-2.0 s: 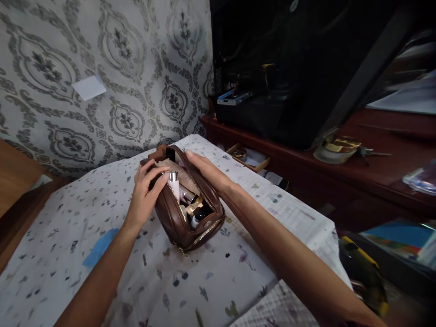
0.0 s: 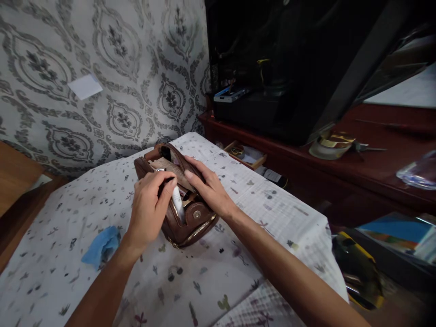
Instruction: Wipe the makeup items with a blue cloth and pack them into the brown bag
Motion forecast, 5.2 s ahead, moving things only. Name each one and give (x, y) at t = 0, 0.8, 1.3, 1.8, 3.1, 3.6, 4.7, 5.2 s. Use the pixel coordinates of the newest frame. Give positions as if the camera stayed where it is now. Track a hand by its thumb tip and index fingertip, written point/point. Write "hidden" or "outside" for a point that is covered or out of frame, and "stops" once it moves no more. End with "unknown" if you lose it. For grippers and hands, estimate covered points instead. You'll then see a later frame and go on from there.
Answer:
brown leather makeup bag: (180, 197) (181, 200) (180, 200) (175, 201) (172, 201) stops
white tube with black cap: (178, 202) (177, 190) (179, 187) (173, 185) hidden (156, 166) (155, 166) hidden
left hand: (175, 180)/(178, 181) (162, 161)/(170, 159) (165, 166)/(168, 176) (148, 170)/(161, 160) unknown
right hand: (183, 172)/(180, 157) (180, 180)/(182, 157) (179, 184)/(182, 158) (177, 181)/(179, 163) (163, 181)/(168, 165) (170, 182)/(170, 173) (183, 174)/(172, 159) (178, 177)/(169, 168)

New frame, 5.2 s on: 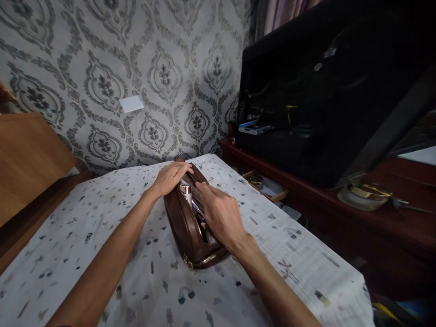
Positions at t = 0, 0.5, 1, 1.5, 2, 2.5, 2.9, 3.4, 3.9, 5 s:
pale pink bottle with silver cap: (187, 194) (187, 194) (187, 191) (190, 193) (189, 194) (188, 190) (187, 185) (200, 178) (196, 180) (184, 186)
left hand: (187, 165)/(193, 174) (184, 164)/(192, 172) (188, 189)/(188, 191) (191, 192)/(189, 195) (189, 187)/(187, 190) (189, 176)/(184, 178) (182, 165)/(178, 169) (204, 174)/(201, 172) (201, 181)/(206, 172) (175, 178)/(181, 173)
right hand: (205, 195)/(196, 185) (175, 201)/(181, 182) (175, 200)/(187, 179) (175, 201)/(189, 177) (173, 203)/(189, 177) (172, 203)/(190, 177) (172, 204)/(190, 176) (174, 203)/(189, 180) (180, 198)/(199, 166) (191, 197)/(185, 190)

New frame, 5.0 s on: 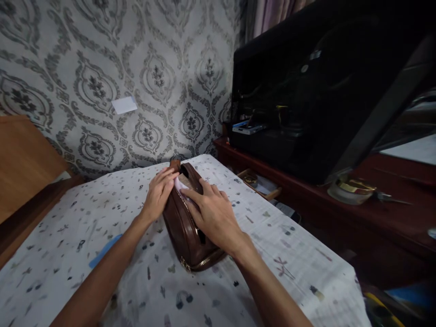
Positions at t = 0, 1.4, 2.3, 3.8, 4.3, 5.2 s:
left hand: (170, 180)/(177, 174) (186, 165)/(192, 172) (166, 157)/(167, 159) (171, 173)/(181, 164) (174, 175)/(179, 167) (171, 195)/(176, 179)
right hand: (186, 199)/(181, 191) (171, 210)/(177, 186) (174, 209)/(176, 184) unknown

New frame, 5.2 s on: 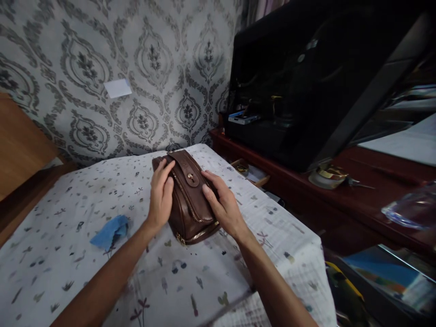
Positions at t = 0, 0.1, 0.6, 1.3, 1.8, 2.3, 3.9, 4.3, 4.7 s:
left hand: (169, 177)/(174, 162) (189, 198)/(184, 171) (198, 208)/(189, 177) (163, 174)/(170, 174) (153, 155)/(154, 160) (162, 158)/(162, 162) (177, 142)/(174, 143) (177, 142)/(175, 144) (170, 147)/(167, 151)
right hand: (204, 185)/(199, 172) (203, 185)/(198, 172) (192, 185)/(196, 172) (171, 199)/(191, 171) (176, 195)/(189, 169) (176, 195)/(189, 169) (171, 198)/(188, 173) (169, 200)/(187, 175) (170, 200)/(184, 170)

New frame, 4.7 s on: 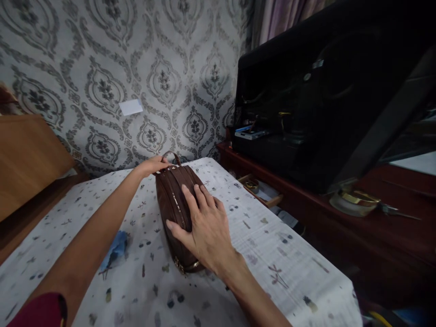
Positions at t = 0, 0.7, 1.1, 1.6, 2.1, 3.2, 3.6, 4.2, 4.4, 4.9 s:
left hand: (173, 163)/(171, 166) (174, 162)/(172, 162) (183, 157)/(180, 159) (185, 160)/(177, 164) (185, 166)/(182, 167) (169, 161)/(170, 166) unknown
right hand: (168, 220)/(184, 188) (167, 220)/(181, 192) (166, 221)/(181, 192) (166, 221)/(180, 193) (163, 224)/(177, 195) (172, 219)/(174, 196) (167, 225)/(177, 196) (180, 218)/(186, 197) stops

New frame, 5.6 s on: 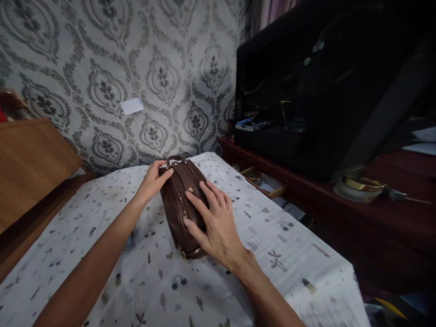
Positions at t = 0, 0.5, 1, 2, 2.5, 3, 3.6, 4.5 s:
left hand: (171, 170)/(168, 165) (175, 194)/(167, 177) (175, 203)/(169, 179) (170, 163)/(168, 166) (170, 161)/(164, 169) (172, 163)/(168, 169) (187, 153)/(179, 158) (189, 156)/(181, 161)

